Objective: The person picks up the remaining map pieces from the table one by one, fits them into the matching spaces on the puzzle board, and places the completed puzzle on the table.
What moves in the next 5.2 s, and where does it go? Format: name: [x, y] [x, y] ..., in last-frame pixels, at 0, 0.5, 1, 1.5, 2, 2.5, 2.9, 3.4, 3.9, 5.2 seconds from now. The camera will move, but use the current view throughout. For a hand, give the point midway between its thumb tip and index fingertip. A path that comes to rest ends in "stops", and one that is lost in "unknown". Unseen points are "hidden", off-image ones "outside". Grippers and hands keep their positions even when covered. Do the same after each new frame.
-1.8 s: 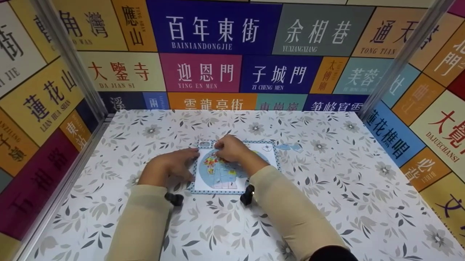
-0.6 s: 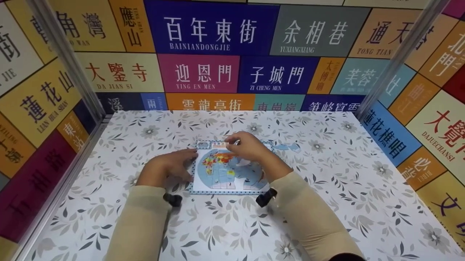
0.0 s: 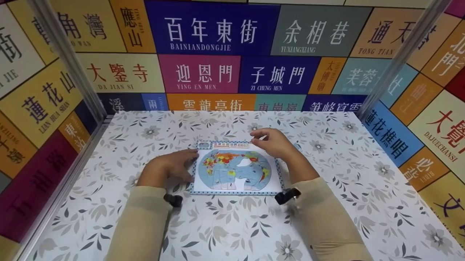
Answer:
elongated light blue map piece: [283, 147] [283, 147] [283, 147] [283, 147] [283, 147] [281, 146] [281, 146] [282, 147] [281, 146] [274, 142]
right hand: [256, 135] [276, 130] [282, 131] [288, 133] [289, 136] [286, 142] [286, 143] [286, 143] [287, 142] [278, 139]

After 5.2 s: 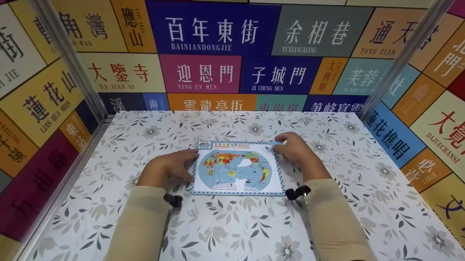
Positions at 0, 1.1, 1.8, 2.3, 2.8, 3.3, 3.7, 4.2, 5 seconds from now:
elongated light blue map piece: [275, 143] [249, 153] [244, 161] stops
right hand: [279, 140] [254, 149] [249, 158] stops

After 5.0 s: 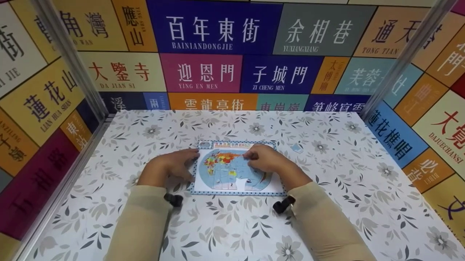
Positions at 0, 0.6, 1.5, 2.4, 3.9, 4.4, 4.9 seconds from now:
right hand: [251, 157] [260, 147] [284, 138] [302, 142] [299, 145] [295, 146] [292, 145]

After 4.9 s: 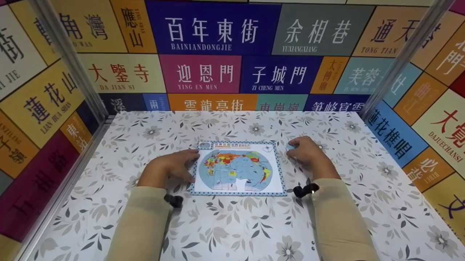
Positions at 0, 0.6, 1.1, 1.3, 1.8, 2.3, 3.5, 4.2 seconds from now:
small squarish light blue map piece: [290, 147] [283, 141] [271, 144] [266, 146] [251, 159] [242, 170] [240, 181] [240, 182]
right hand: [292, 145] [284, 140] [271, 142] [266, 145] [252, 159] [245, 171] [243, 181] [243, 181]

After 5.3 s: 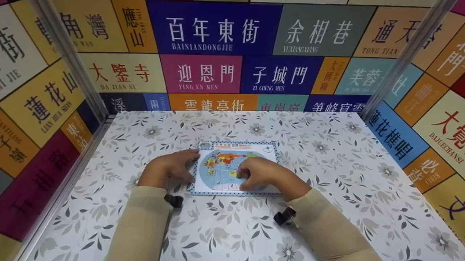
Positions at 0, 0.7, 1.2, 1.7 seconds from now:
right hand: [244, 181] [244, 182] [249, 171] [255, 158]

